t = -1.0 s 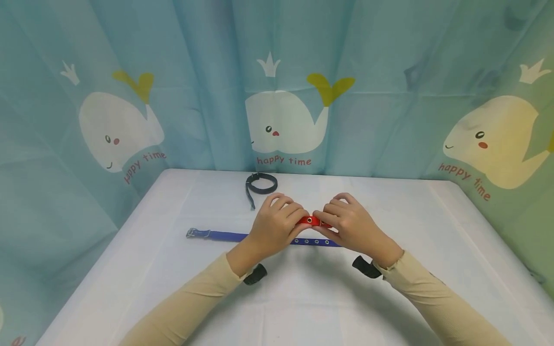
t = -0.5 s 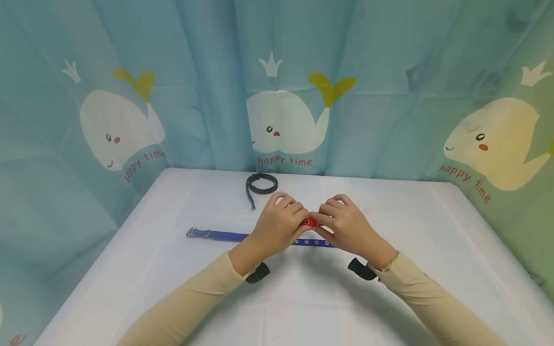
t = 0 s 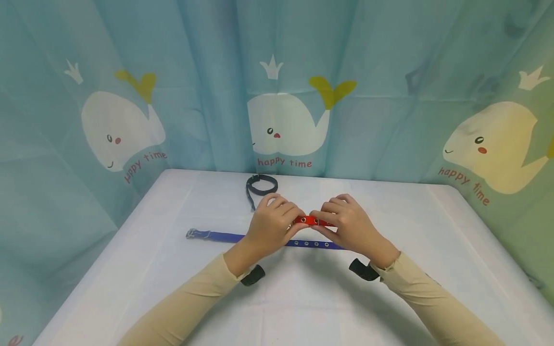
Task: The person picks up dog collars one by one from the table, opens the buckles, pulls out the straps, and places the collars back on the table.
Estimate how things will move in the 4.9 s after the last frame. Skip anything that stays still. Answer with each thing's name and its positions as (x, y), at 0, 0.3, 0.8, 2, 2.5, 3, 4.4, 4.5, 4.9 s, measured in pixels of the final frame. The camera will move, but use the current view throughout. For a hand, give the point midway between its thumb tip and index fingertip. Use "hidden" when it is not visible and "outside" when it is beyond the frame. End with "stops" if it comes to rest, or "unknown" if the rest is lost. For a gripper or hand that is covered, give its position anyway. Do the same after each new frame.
left hand: (305, 221) (307, 224) (305, 223) (307, 219) (304, 220) (306, 220) (309, 222) (309, 222) (310, 232)
right hand: (313, 225) (311, 226) (311, 223) (314, 215) (314, 218) (314, 217) (313, 217) (315, 217) (319, 215)

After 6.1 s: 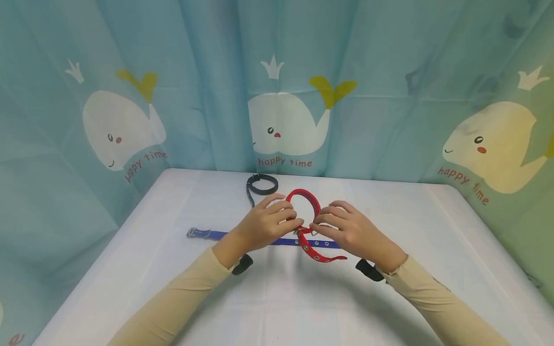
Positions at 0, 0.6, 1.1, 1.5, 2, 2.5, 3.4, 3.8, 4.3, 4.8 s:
red dog collar: (306, 230) (308, 226) (307, 227) (307, 226) (308, 227) (311, 225) (310, 227) (309, 225) (310, 222) (312, 220)
right hand: (315, 234) (311, 227) (312, 228) (313, 229) (314, 230) (319, 227) stops

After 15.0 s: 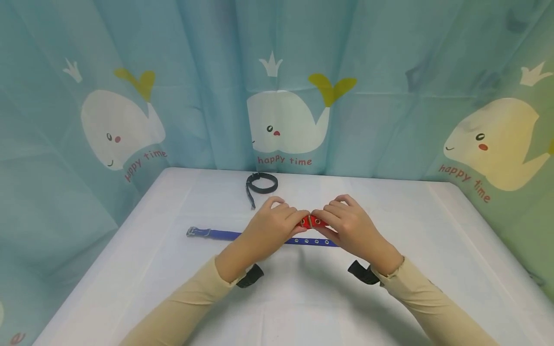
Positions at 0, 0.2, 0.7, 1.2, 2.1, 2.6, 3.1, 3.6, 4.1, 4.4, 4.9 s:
red dog collar: (312, 221) (310, 220) (312, 221) (312, 217) (307, 220) (306, 219) (305, 220) (308, 218) (306, 217) (306, 227) (303, 229)
left hand: (306, 224) (302, 223) (310, 220) (301, 217) (301, 217) (300, 219) (302, 222) (301, 220) (296, 219) (302, 224) (294, 229)

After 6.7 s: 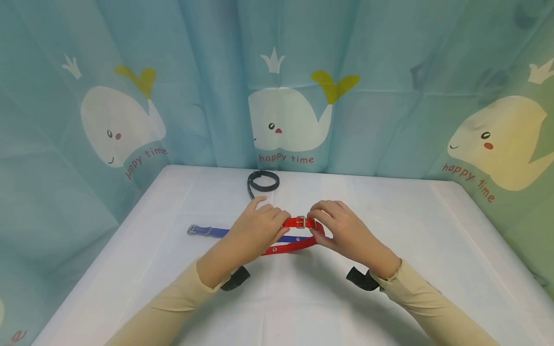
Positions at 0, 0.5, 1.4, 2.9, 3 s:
red dog collar: (302, 232) (308, 218) (277, 214) (264, 222) (264, 222)
left hand: (288, 229) (268, 215) (217, 211) (207, 221) (207, 220)
right hand: (310, 228) (315, 220) (350, 221) (323, 231) (320, 229)

